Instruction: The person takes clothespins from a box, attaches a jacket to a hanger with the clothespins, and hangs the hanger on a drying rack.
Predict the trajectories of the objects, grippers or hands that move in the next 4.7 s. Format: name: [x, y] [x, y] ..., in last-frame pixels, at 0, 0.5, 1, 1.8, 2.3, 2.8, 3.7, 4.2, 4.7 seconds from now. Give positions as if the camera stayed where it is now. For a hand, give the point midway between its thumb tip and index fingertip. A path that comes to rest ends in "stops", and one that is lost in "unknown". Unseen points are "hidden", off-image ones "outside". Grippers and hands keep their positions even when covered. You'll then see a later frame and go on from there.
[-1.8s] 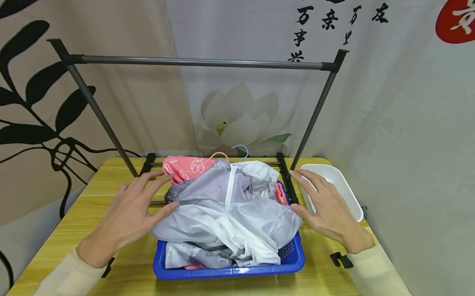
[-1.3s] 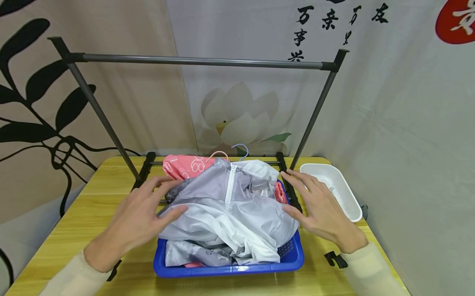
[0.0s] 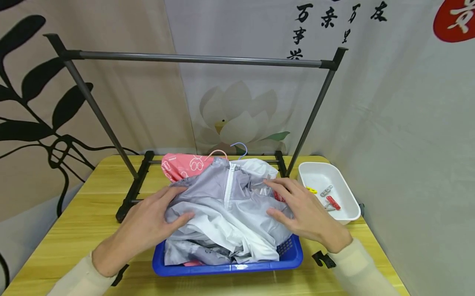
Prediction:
pink hanger: [225, 154] [225, 154] [224, 154] [224, 153] [225, 150] [226, 147] [227, 144] [230, 141] [232, 137]
left hand: [187, 200] [186, 202] [187, 203] [185, 202] [184, 199] [183, 199] [177, 199] [173, 197] [177, 195]
right hand: [261, 197] [259, 203] [261, 204] [262, 202] [263, 200] [265, 196] [267, 191] [269, 187] [271, 185]

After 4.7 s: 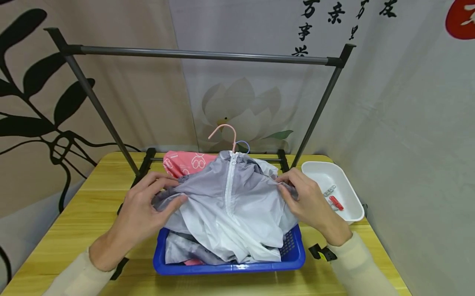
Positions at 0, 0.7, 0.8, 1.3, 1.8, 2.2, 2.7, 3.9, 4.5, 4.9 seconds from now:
left hand: [179, 194] [180, 181] [180, 182] [182, 183] [180, 182] [179, 180] [179, 180] [176, 181] stops
right hand: [274, 185] [276, 180] [277, 179] [278, 177] [278, 176] [281, 179] [282, 179] [284, 179] [298, 172] [305, 170]

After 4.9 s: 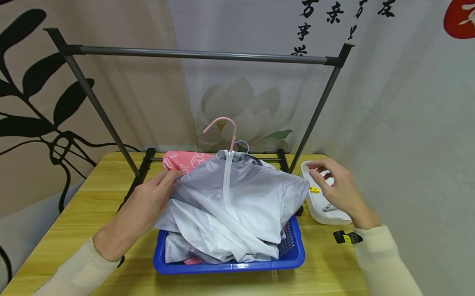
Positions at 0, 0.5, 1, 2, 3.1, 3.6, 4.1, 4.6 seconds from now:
right hand: [304, 169] [309, 170] [307, 174] [305, 184] [303, 188] stops

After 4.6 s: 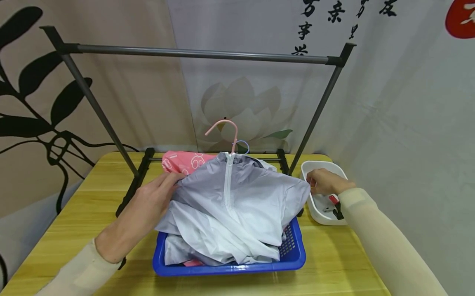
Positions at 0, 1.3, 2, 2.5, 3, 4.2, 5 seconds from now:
yellow clothespin: hidden [319, 178] [314, 171] [302, 168] [290, 169] [250, 176] [223, 171]
right hand: [304, 189] [310, 179] [302, 171] [295, 170] [282, 171] [241, 178] [216, 173]

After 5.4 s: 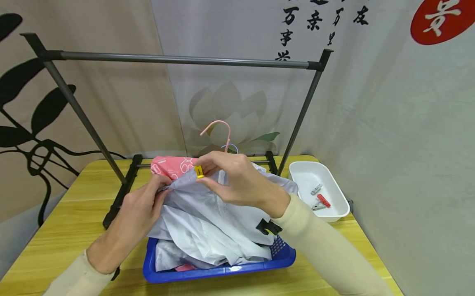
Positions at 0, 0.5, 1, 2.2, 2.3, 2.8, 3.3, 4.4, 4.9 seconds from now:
yellow clothespin: [199, 172] [188, 172] [181, 176] [177, 182] [176, 182] [176, 184] [171, 181] stops
right hand: [192, 175] [184, 174] [177, 177] [173, 175] [171, 176] [167, 178] [164, 179] [162, 180] [172, 181]

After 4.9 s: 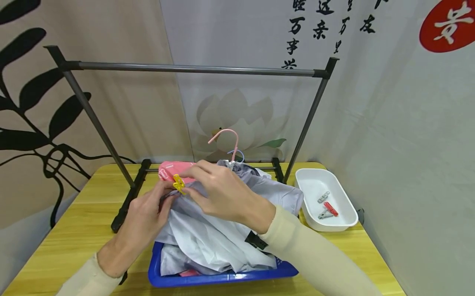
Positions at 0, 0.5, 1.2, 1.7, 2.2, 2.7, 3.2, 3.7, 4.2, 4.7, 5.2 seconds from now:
right hand: [179, 184] [192, 183] [212, 178] [229, 172] [248, 167] [266, 164] [279, 165] [288, 167] [296, 169] [302, 172] [307, 177]

